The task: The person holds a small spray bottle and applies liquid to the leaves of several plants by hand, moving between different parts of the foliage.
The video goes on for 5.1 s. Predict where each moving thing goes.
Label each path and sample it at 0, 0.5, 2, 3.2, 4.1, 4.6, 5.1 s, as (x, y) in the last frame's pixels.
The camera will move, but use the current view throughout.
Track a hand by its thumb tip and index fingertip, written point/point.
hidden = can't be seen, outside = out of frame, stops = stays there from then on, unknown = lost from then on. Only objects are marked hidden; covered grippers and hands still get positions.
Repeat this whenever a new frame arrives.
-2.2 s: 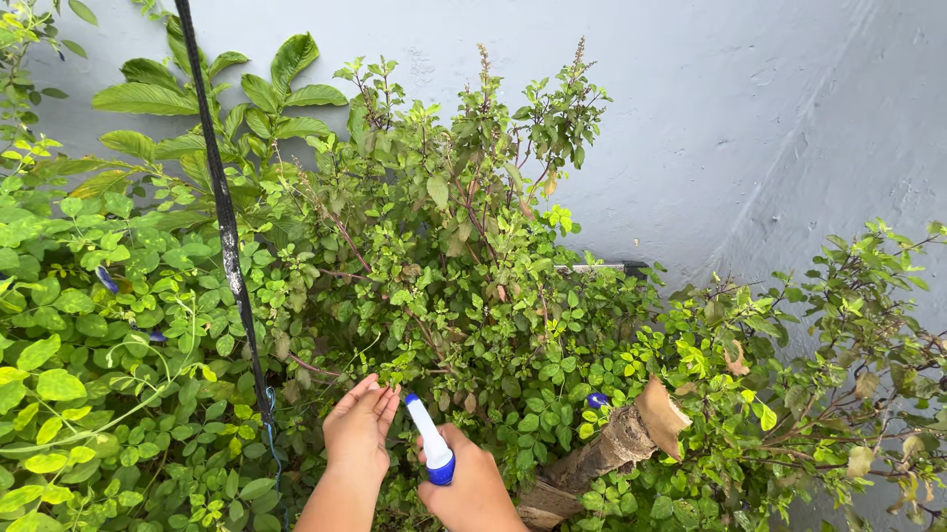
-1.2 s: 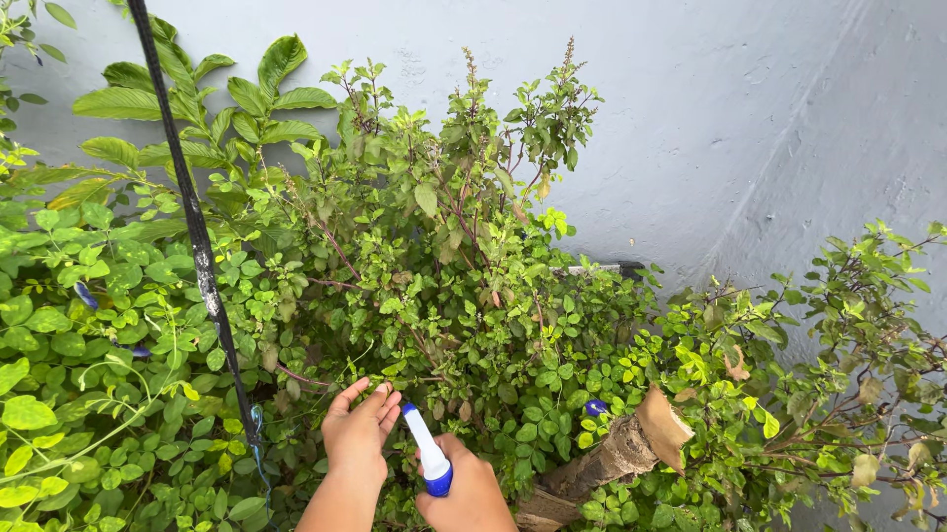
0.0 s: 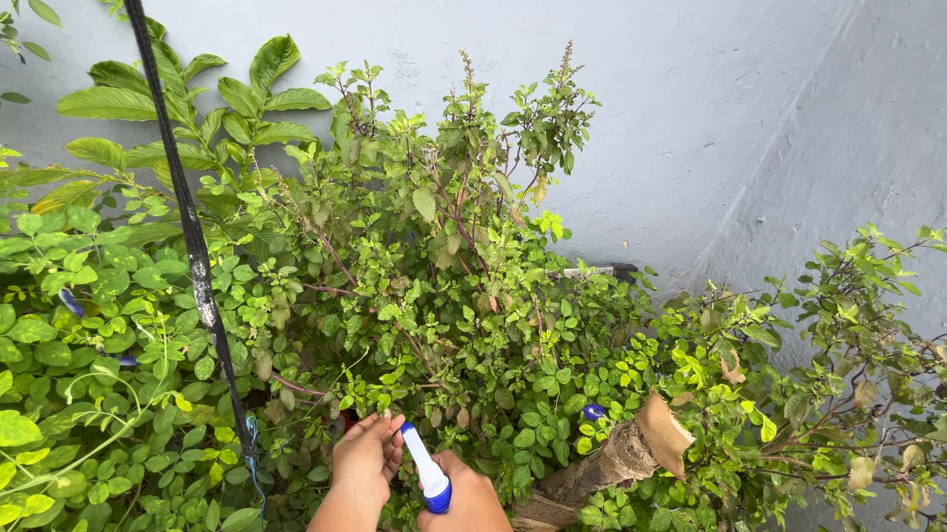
spray bottle with white and blue trigger head: (429, 477) (426, 482) (402, 474) (387, 476) (426, 474) (509, 434) (512, 422)
left hand: (386, 416)/(387, 415) (383, 420)/(386, 415) (334, 409)/(320, 407) (336, 407)/(339, 398) (378, 404)/(374, 399) (466, 354)/(465, 343) (466, 356)/(467, 344)
right hand: (429, 512)/(432, 467) (422, 517)/(425, 478) (400, 508)/(397, 464) (388, 507)/(386, 468) (423, 508)/(422, 472) (493, 467)/(495, 411) (501, 460)/(504, 415)

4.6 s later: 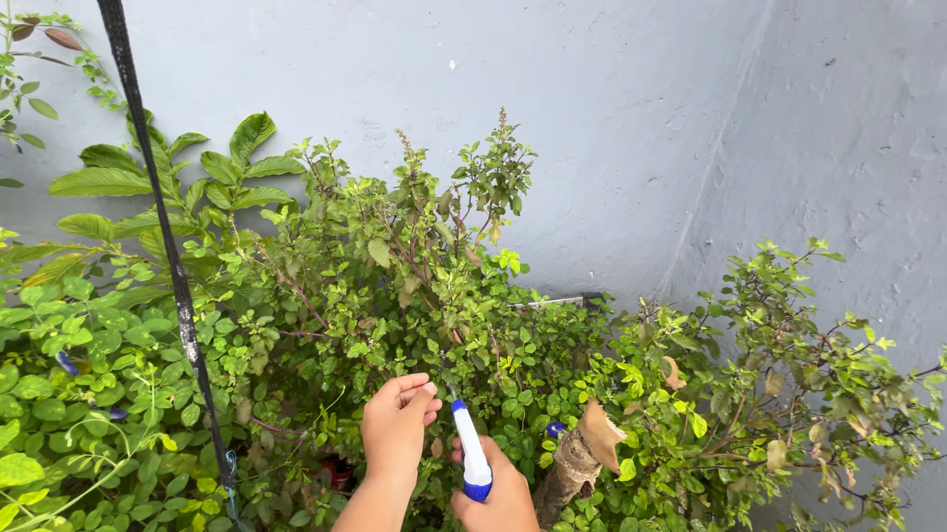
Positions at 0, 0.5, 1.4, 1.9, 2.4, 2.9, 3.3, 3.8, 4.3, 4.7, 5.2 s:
spray bottle with white and blue trigger head: (473, 461) (476, 450) (472, 430) (478, 427) (479, 439) (481, 441) (483, 440) (474, 468) (479, 471) (465, 475) (453, 488)
left hand: (428, 388)/(428, 379) (431, 391)/(432, 380) (453, 364)/(440, 347) (456, 365)/(445, 346) (452, 365)/(445, 365) (442, 367)/(442, 368) (437, 375)/(439, 377) (438, 407)/(438, 393) (414, 415)/(408, 398) (414, 425)/(404, 402) (417, 422)/(415, 407)
right hand: (460, 494)/(459, 440) (467, 486)/(469, 444) (460, 460)/(462, 423) (466, 457)/(473, 421) (466, 466)/(473, 431) (469, 468)/(475, 439) (468, 467)/(475, 432) (466, 497)/(470, 467) (473, 501)/(473, 470) (464, 506)/(462, 479) (454, 521)/(454, 482)

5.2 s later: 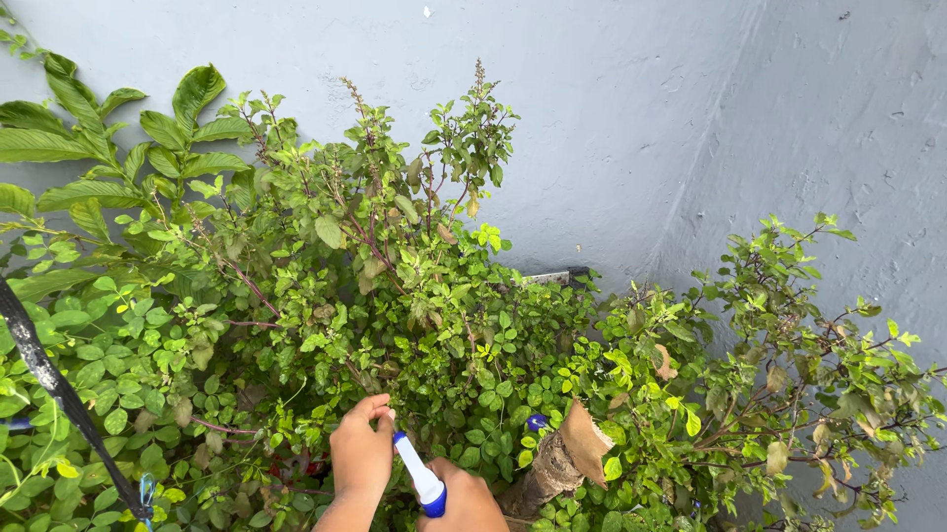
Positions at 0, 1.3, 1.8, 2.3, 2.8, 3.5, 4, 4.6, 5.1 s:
spray bottle with white and blue trigger head: (425, 482) (443, 517) (440, 525) (446, 529) outside outside outside outside outside
left hand: (386, 414)/(384, 396) (396, 477)/(375, 452) (404, 471)/(400, 454) (403, 468)/(399, 456) (451, 453)/(441, 444) (472, 497)/(465, 469) (477, 480)/(472, 463) (490, 449)/(478, 416) (470, 445)/(472, 439)
right hand: (425, 519)/(427, 475) (440, 528)/(445, 502) (442, 529)/(439, 514) outside/(444, 516) outside/(488, 526) outside outside outside/(510, 519) outside/(482, 531)

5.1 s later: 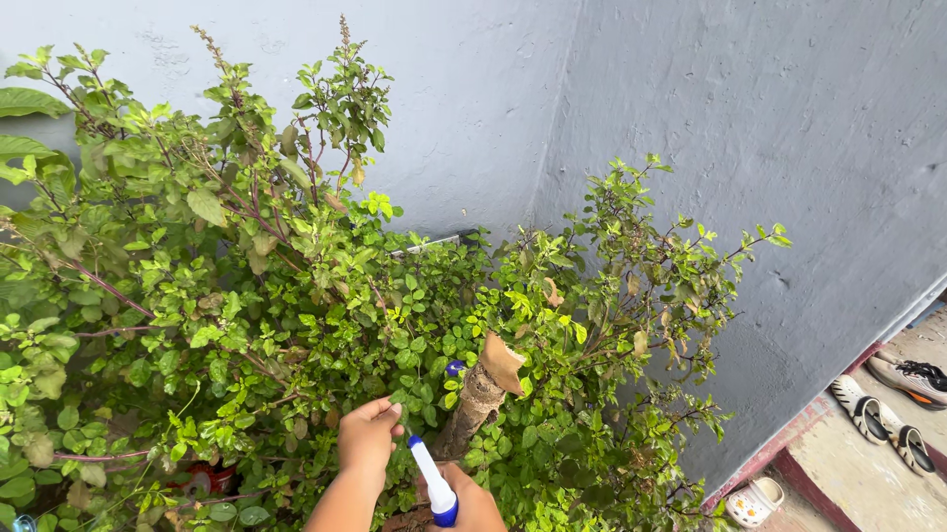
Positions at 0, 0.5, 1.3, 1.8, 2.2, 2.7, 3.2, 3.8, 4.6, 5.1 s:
spray bottle with white and blue trigger head: (438, 489) (448, 480) (463, 483) (444, 475) (439, 448) (443, 449) (427, 450) (396, 418) (372, 359) (367, 338)
left hand: (398, 409)/(398, 403) (396, 414)/(396, 394) (386, 415)/(390, 406) (390, 414)/(391, 406) (399, 375)/(382, 373) (406, 368)/(398, 369) (391, 381)/(390, 383) (337, 352)/(330, 341) (300, 276)/(284, 284) (319, 262)/(272, 261)
right hand: (427, 525)/(426, 478) (435, 515)/(442, 468) (446, 517)/(452, 475) (437, 507)/(437, 473) (426, 482)/(431, 443) (426, 479)/(431, 443) (427, 450)/(416, 447) (382, 450)/(379, 407) (352, 394)/(359, 356) (352, 377)/(346, 323)

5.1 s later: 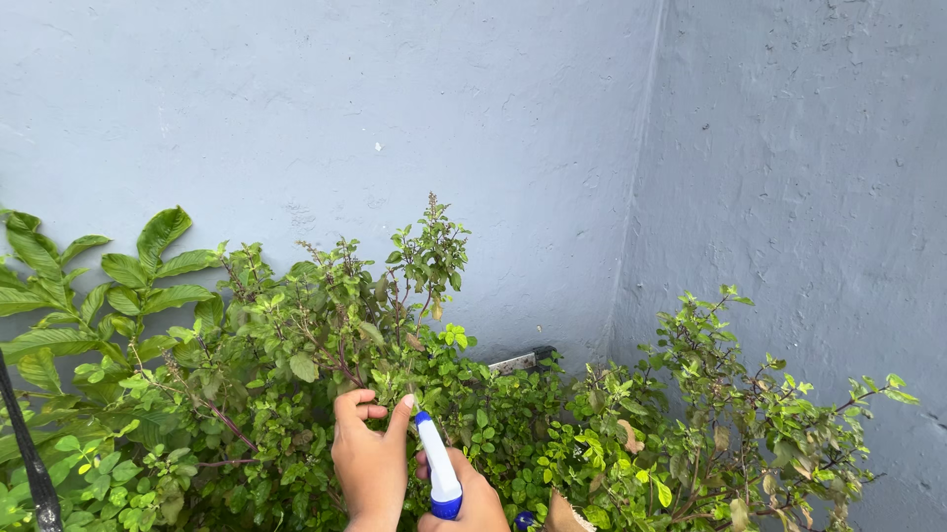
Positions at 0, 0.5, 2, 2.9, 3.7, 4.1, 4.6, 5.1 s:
spray bottle with white and blue trigger head: (442, 476) (437, 471) (446, 530) outside (415, 499) (390, 462) stops
left hand: (406, 399)/(366, 395) (413, 399)/(408, 391) (386, 437)/(405, 425) (380, 440)/(399, 430) (331, 421)/(330, 415) (311, 328)/(256, 334) (314, 384)/(298, 367) (309, 374)/(316, 364)
right hand: (425, 520)/(424, 457) (423, 515)/(417, 453) outside/(427, 525) outside/(426, 529) (404, 511)/(397, 474) (371, 510)/(365, 441) (366, 510)/(363, 450) (369, 514)/(361, 456)

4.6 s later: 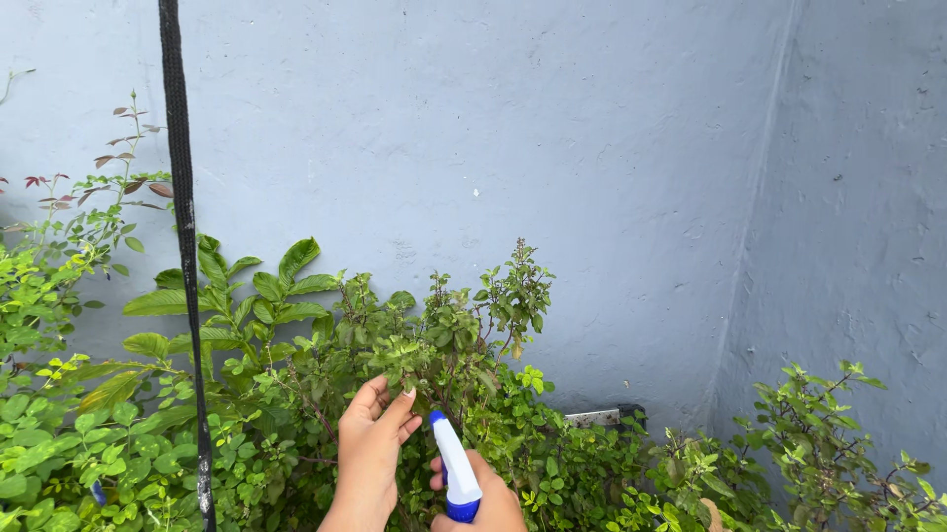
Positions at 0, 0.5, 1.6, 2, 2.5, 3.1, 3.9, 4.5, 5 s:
spray bottle with white and blue trigger head: (459, 477) (460, 477) outside outside outside outside (492, 520) (477, 499) (476, 470)
left hand: (407, 393)/(396, 376) (405, 382)/(411, 375) (430, 418)/(422, 404) (433, 443)/(429, 431) (426, 458)/(429, 448) (435, 451)/(407, 432) (428, 418)/(405, 413) (436, 431)/(436, 428) (436, 446)/(437, 434)
right hand: (437, 521)/(440, 464) (440, 522)/(439, 467) outside/(444, 520) outside outside outside outside/(465, 497) outside/(453, 480) (447, 521)/(461, 465)

